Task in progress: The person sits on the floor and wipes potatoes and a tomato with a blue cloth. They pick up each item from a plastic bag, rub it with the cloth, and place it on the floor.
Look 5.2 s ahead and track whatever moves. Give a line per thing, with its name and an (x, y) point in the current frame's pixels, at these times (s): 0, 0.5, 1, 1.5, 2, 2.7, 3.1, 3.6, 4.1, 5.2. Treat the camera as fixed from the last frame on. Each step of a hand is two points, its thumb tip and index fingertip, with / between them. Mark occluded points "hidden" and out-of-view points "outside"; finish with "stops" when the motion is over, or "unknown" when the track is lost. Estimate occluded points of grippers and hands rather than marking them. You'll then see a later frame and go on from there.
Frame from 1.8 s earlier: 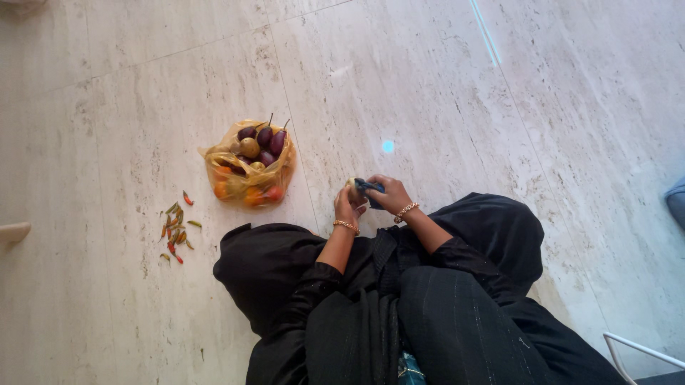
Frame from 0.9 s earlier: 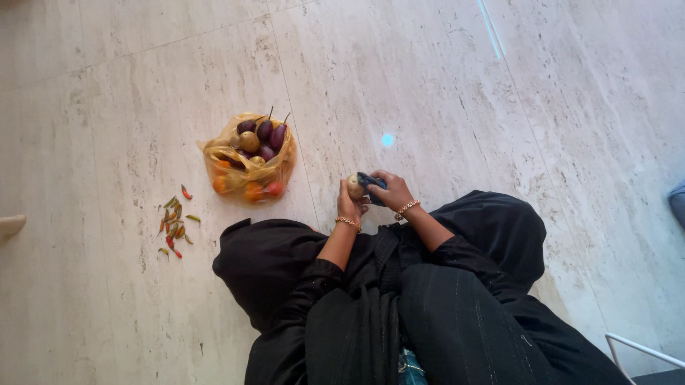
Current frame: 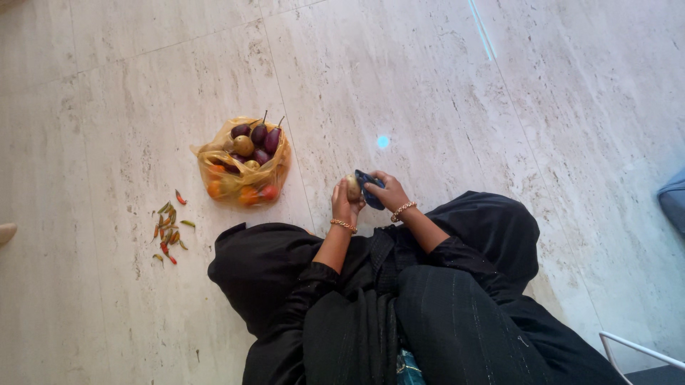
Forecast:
oval brown potato: (352, 189) (367, 192) (360, 188) (364, 193) (366, 192) (364, 190) (350, 184) (357, 187) (357, 186) (351, 191)
left hand: (342, 181)/(349, 179) (357, 181)/(370, 194) (349, 179)/(362, 186) (355, 185)/(360, 185) (357, 187)/(362, 190) (357, 184)/(361, 182) (348, 180)/(344, 175) (351, 179)/(359, 181) (350, 178)/(355, 180) (340, 180)/(354, 186)
right hand: (366, 185)/(366, 181) (372, 177)/(372, 174) (372, 188)/(373, 179) (372, 187)/(373, 178) (374, 180)/(376, 173) (372, 178)/(373, 169) (367, 187)/(368, 178) (368, 186)/(366, 173) (369, 184)/(368, 174) (363, 192)/(360, 181)

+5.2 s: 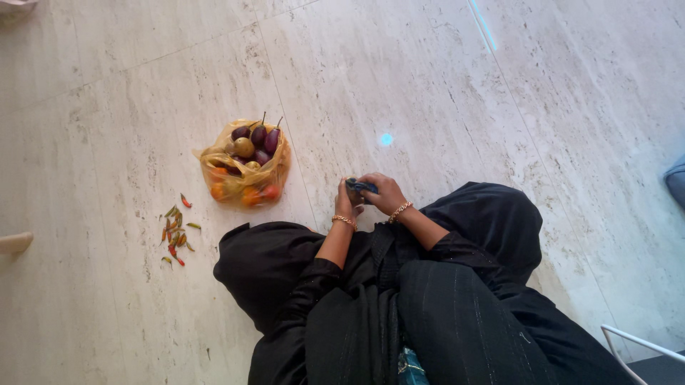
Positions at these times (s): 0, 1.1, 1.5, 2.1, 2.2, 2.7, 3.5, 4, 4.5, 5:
dark blue cloth: (362, 188) (368, 171) (373, 172) (370, 168) (373, 168) (359, 181) (362, 183) (372, 165) (362, 176) (360, 187)
oval brown potato: (352, 190) (368, 191) (364, 182) (364, 187) (366, 185) (351, 191) (354, 190) (364, 188) (354, 189) hidden
left hand: (341, 179)/(356, 185) (361, 181)/(362, 177) (349, 177)/(360, 176) (355, 177)/(364, 182) (353, 178)/(366, 182) (340, 177)/(355, 179) (345, 176)/(354, 179) (352, 178)/(363, 183) (349, 177)/(352, 176) (385, 202)/(382, 198)
right hand: (363, 191)/(360, 180) (367, 176)/(368, 166) (373, 170)/(375, 163) (369, 174)/(371, 164) (371, 170)/(374, 162) (360, 188)/(359, 176) (362, 190)/(363, 178) (369, 169)/(373, 163) (363, 184)/(364, 173) (366, 189)/(361, 182)

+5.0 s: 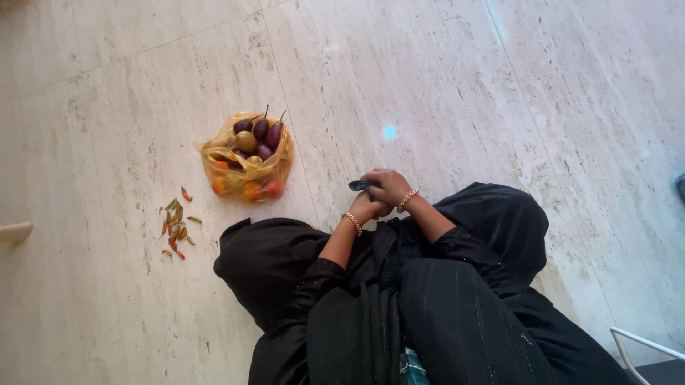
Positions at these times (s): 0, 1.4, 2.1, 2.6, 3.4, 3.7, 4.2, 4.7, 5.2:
dark blue cloth: (363, 185) (376, 168) (378, 188) (376, 167) (379, 168) (379, 166) (379, 163) (452, 96) (446, 103)
oval brown potato: hidden (362, 180) (364, 180) (365, 180) (372, 175) (371, 173) (371, 172) (439, 104) (434, 111)
left hand: (388, 200)/(385, 197) (365, 184)/(354, 171) (359, 174)/(356, 174) (363, 177)/(364, 182) (360, 177)/(368, 182) (362, 177)/(369, 182) (362, 178)/(368, 182) (385, 185)/(387, 190) (385, 187)/(387, 190)
right hand: (369, 188)/(364, 180) (377, 165)/(376, 156) (366, 188)/(366, 169) (370, 173)/(368, 160) (368, 180)/(370, 160) (369, 178)/(370, 160) (368, 179)/(370, 157) (427, 112)/(448, 92) (424, 113)/(444, 99)

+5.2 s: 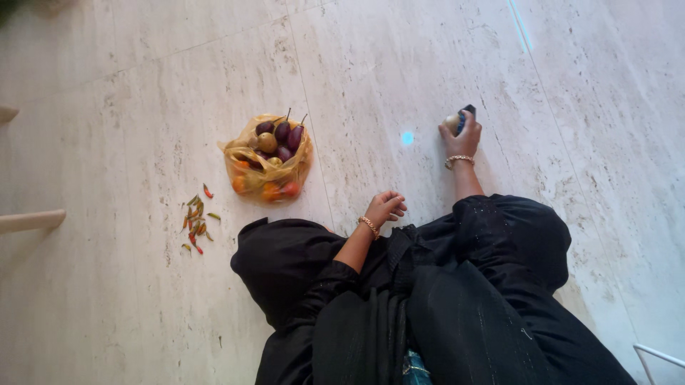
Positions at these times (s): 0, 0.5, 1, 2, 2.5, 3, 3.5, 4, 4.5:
dark blue cloth: (466, 115) (419, 153) (385, 203) (389, 195) (385, 198) (402, 191) stops
small greenish-yellow potato: (274, 161) (274, 161) (278, 161) (287, 160) (341, 181) (387, 198) (391, 197) stops
left hand: (400, 197)/(402, 200) (353, 171)/(350, 168) (268, 166)/(260, 154) (297, 153)/(287, 149) (372, 187)/(384, 198) (384, 190)/(388, 192) (394, 200)/(393, 195) (398, 204)/(392, 189) (398, 204)/(394, 189)
right hand: (442, 124)/(464, 111) (417, 151)/(417, 139) (384, 211)/(382, 201) (385, 197)/(389, 180) (384, 201)/(384, 192) (398, 190)/(401, 182) (402, 187)/(404, 182) (402, 185)/(403, 182) (403, 181)/(405, 179)

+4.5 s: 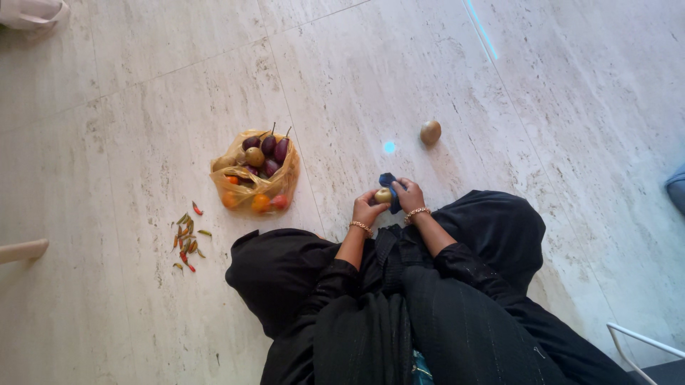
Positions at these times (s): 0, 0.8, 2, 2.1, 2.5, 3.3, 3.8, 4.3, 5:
dark blue cloth: (392, 189) (391, 193) (383, 196) (381, 196) (394, 193) (381, 199) (387, 187) (388, 188) (376, 193)
left hand: (389, 204)/(385, 191) (389, 201)/(381, 187) (382, 200)/(373, 195) (382, 202)/(373, 194) (386, 198)/(381, 186) (362, 184)/(377, 194) (369, 186)/(381, 195) (369, 184)/(380, 199) (360, 186)/(370, 189)
right hand: (393, 182)/(394, 181) (391, 184)/(394, 180) (386, 196)/(381, 188) (386, 197)/(380, 189) (392, 183)/(389, 178) (383, 197)/(381, 187) (387, 185)/(384, 175) (388, 182)/(385, 176) (376, 191)/(370, 181)

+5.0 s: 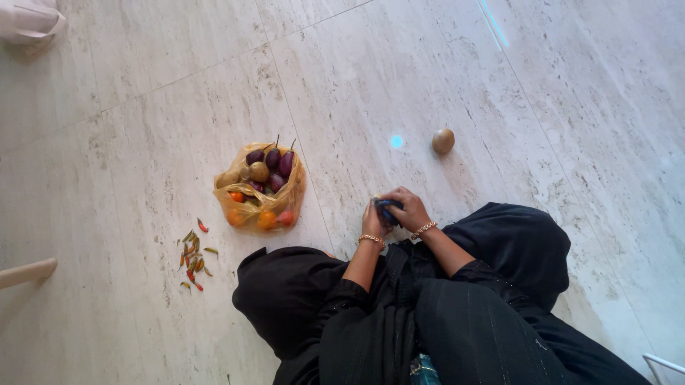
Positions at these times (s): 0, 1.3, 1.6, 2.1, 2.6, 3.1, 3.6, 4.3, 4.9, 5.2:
dark blue cloth: (387, 209) (388, 211) (403, 201) (405, 208) (471, 149) (469, 146) (417, 166) (392, 205) (393, 188) (392, 185)
small greenish-yellow potato: hidden (380, 218) (395, 210) (394, 210) (461, 149) (461, 139) (456, 141) stops
round golden-brown potato: (258, 171) (258, 171) (258, 171) (258, 171) (258, 171) (258, 171) (258, 171) (266, 193) (335, 207) (371, 191)
left hand: (370, 199)/(381, 201) (373, 196)/(391, 213) (382, 201)/(398, 216) (388, 208)/(393, 204) (407, 213)/(411, 210) (408, 212)/(413, 211) (404, 214)/(408, 212) (284, 198)/(272, 186) (324, 204)/(329, 197) (360, 180)/(377, 176)
right hand: (387, 206)/(381, 197) (389, 208)/(387, 198) (402, 193)/(399, 183) (396, 220)/(396, 197) (457, 156)/(470, 137) (462, 141)/(476, 134) (411, 161)/(413, 159) (382, 195)/(387, 195) (395, 168)/(385, 178) (387, 188)/(386, 177)

